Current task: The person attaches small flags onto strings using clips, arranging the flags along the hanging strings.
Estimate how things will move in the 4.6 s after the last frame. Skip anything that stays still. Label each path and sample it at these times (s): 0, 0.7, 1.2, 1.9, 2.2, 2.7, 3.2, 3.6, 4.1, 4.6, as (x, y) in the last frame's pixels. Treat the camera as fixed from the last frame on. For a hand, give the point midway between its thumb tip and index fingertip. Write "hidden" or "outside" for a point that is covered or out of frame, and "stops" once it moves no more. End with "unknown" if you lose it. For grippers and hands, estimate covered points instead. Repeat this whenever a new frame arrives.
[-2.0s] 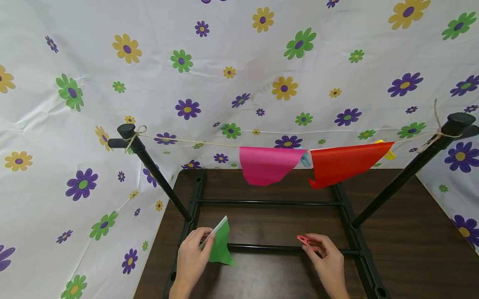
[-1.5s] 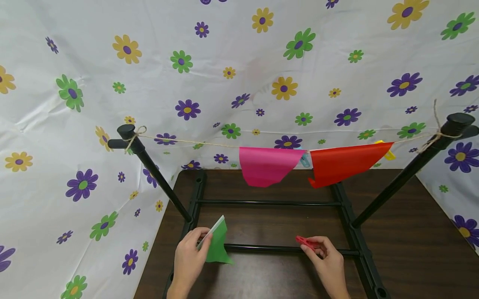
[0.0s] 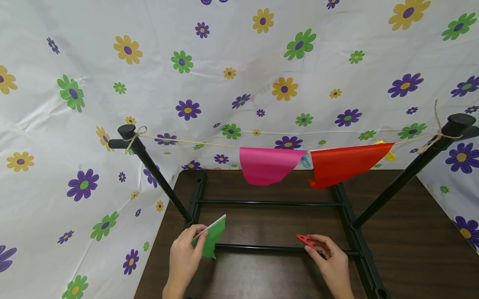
green triangular flag: (212, 237) (208, 228) (210, 226) (205, 221) (206, 222) (204, 224) (204, 216) (204, 220) (202, 217) (200, 216)
red clothespin: (307, 241) (314, 237) (318, 230) (321, 232) (326, 228) (330, 225) (334, 219) (338, 219) (337, 212) (335, 207)
left hand: (210, 233) (204, 225) (204, 225) (197, 220) (200, 222) (198, 222) (195, 222) (195, 223) (190, 220) (187, 221)
right hand: (311, 242) (320, 237) (325, 233) (325, 236) (332, 233) (338, 229) (345, 225) (350, 222) (349, 214) (346, 207)

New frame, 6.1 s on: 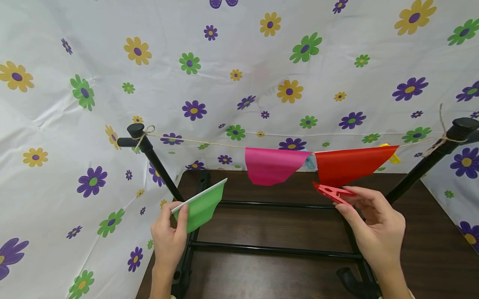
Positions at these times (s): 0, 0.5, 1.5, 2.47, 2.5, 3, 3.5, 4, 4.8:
green triangular flag: (202, 206) (203, 201) (202, 195) (201, 191) (201, 191) (201, 189) (203, 185) (203, 183) (203, 180)
red clothespin: (334, 194) (332, 191) (330, 190) (324, 188) (323, 188) (319, 186) (318, 187) (318, 181) (319, 171)
left hand: (187, 208) (187, 204) (184, 193) (179, 189) (179, 189) (179, 188) (181, 183) (181, 180) (181, 176)
right hand: (347, 194) (345, 191) (341, 192) (335, 191) (335, 191) (333, 191) (330, 192) (331, 184) (331, 175)

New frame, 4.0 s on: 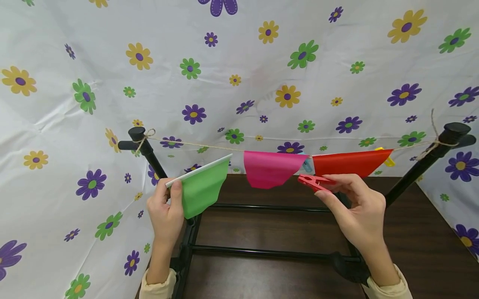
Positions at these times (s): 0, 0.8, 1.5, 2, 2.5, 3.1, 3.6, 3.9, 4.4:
green triangular flag: (203, 185) (203, 183) (205, 183) (204, 180) (203, 177) (204, 172) (204, 169) stops
red clothespin: (316, 183) (317, 173) (316, 169) (314, 166) (308, 166) (296, 159) (275, 149) (266, 148) (251, 143)
left hand: (181, 182) (180, 178) (182, 175) (180, 170) (179, 164) (178, 160) (179, 155) stops
right hand: (328, 186) (328, 177) (330, 174) (328, 172) (325, 170) (313, 160) (288, 149) (281, 148) (265, 142)

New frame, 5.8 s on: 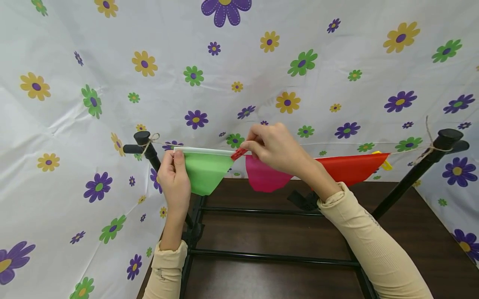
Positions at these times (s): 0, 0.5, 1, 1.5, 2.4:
left hand: (184, 154) (184, 152) (183, 153) (180, 161) (195, 190)
right hand: (249, 147) (247, 146) (249, 144) (262, 155) (288, 204)

